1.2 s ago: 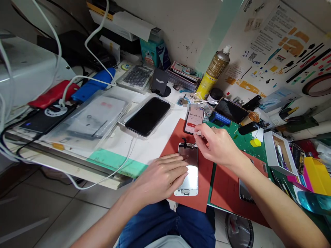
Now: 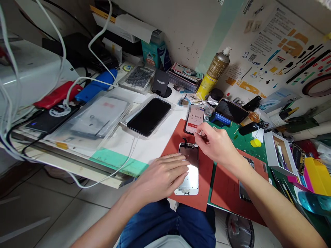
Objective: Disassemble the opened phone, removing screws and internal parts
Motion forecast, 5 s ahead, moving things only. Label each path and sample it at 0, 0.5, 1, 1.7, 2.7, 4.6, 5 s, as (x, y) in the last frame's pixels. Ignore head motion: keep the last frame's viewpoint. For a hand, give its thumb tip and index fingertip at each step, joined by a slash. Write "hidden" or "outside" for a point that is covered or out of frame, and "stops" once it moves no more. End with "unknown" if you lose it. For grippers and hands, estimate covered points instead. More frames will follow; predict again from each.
white phone screen assembly: (188, 169) (188, 169) (188, 169) (188, 169) (188, 187) (193, 168) (184, 175)
silver screwdriver with red cap: (201, 135) (282, 171) (265, 180) (264, 185) stops
left hand: (186, 174)/(192, 170) (182, 173)/(193, 167) (183, 174)/(194, 167) (179, 186)/(185, 168) (201, 171)/(193, 174) unknown
right hand: (199, 134)/(197, 136) (270, 164)/(280, 167) (270, 184)/(265, 183) (212, 180)/(203, 168) (197, 196)/(186, 196) (199, 196)/(193, 186) (196, 205)/(192, 197)

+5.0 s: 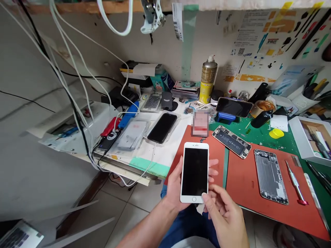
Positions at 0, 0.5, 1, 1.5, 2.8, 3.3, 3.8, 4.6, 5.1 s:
white phone screen assembly: (195, 172) (195, 174) (196, 170) (207, 171) (230, 164) (306, 125) stops
opened phone with battery: (232, 142) (232, 142) (232, 142) (232, 142) (232, 142) (232, 142) (232, 142) (228, 138) (219, 173)
left hand: (184, 155)/(210, 161) (183, 157)/(213, 165) (185, 154)/(206, 152) (207, 167)/(204, 159) unknown
right hand: (204, 196)/(205, 192) (207, 196)/(199, 198) (210, 195)/(203, 189) (216, 191)/(209, 186) (251, 181)/(238, 183) (317, 122)/(314, 125) (316, 129)/(318, 132) (231, 152)/(237, 140) (226, 175)/(224, 174)

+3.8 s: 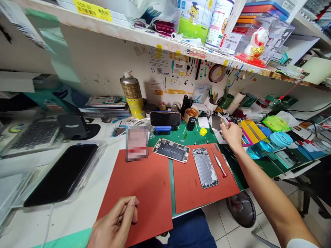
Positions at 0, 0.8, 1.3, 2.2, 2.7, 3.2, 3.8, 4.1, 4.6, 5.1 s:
opened phone with battery: (171, 150) (169, 151) (159, 198) (159, 196) (159, 194) stops
silver screwdriver with red cap: (219, 163) (219, 163) (219, 163) (219, 163) (219, 162) (202, 157) (175, 148) (174, 152) (172, 154) (172, 156)
left hand: (137, 204)/(137, 208) (135, 201)/(131, 221) (138, 202)/(138, 215) (156, 159)/(159, 164) (154, 162)/(146, 172) (153, 167)/(148, 172) (156, 181)/(147, 175) (157, 179)/(145, 175) (158, 176)/(144, 175) (160, 175)/(144, 175)
right hand: (220, 125)/(221, 126) (175, 163)/(178, 149) (164, 198)/(168, 193) (167, 195)/(173, 198) (221, 168)/(226, 170) (201, 158)/(210, 160) (171, 154)/(174, 133) (172, 157)/(170, 141) (172, 158)/(167, 144) (168, 160)/(166, 159)

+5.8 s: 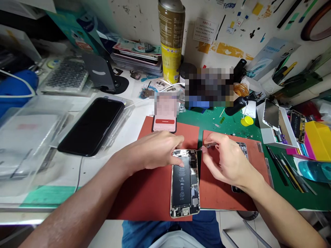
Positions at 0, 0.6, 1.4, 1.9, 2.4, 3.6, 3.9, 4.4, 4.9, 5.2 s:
silver screwdriver with red cap: (209, 145) (212, 144) (208, 146) (209, 147) (209, 146) (219, 135) (235, 129) (237, 134) (214, 143) (202, 145)
left hand: (183, 162)/(173, 153) (182, 163)/(172, 153) (183, 166)/(173, 153) (182, 166)/(173, 153) (182, 167)/(172, 153) (194, 146)/(192, 148) (193, 137)/(190, 141) (193, 130)/(193, 130) (185, 155)/(176, 153) (182, 164)/(175, 152)
right hand: (205, 148)/(204, 145) (206, 147)/(206, 141) (206, 148)/(206, 142) (206, 149)/(206, 144) (207, 149)/(207, 143) (215, 131)/(225, 126) (227, 126)/(238, 123) (227, 130)/(238, 127) (211, 141)/(218, 135) (203, 144)/(206, 138)

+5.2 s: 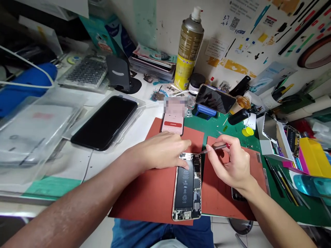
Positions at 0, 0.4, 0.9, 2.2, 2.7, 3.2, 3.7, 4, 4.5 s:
right hand: (211, 148)/(215, 143) (207, 150)/(210, 144) (206, 151)/(207, 148) (203, 150)/(207, 155) (207, 152)/(204, 151) (212, 152)/(211, 154) (208, 153)/(209, 154) (208, 153)/(208, 153) (207, 155)/(207, 151)

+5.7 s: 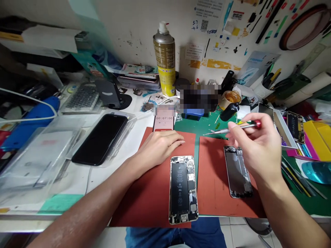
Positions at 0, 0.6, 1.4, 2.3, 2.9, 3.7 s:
silver screwdriver with red cap: (234, 129) (296, 190) (278, 197) (224, 175) (218, 173) (218, 173)
left hand: (183, 142)/(185, 144) (181, 138)/(187, 135) (173, 142)/(186, 136) (180, 142)/(186, 139) (168, 198)/(170, 202) unknown
right hand: (229, 127)/(242, 124) (296, 181)/(317, 190) (270, 187)/(290, 194) (221, 184)/(225, 185) (207, 215)/(208, 202) (209, 214)/(194, 208)

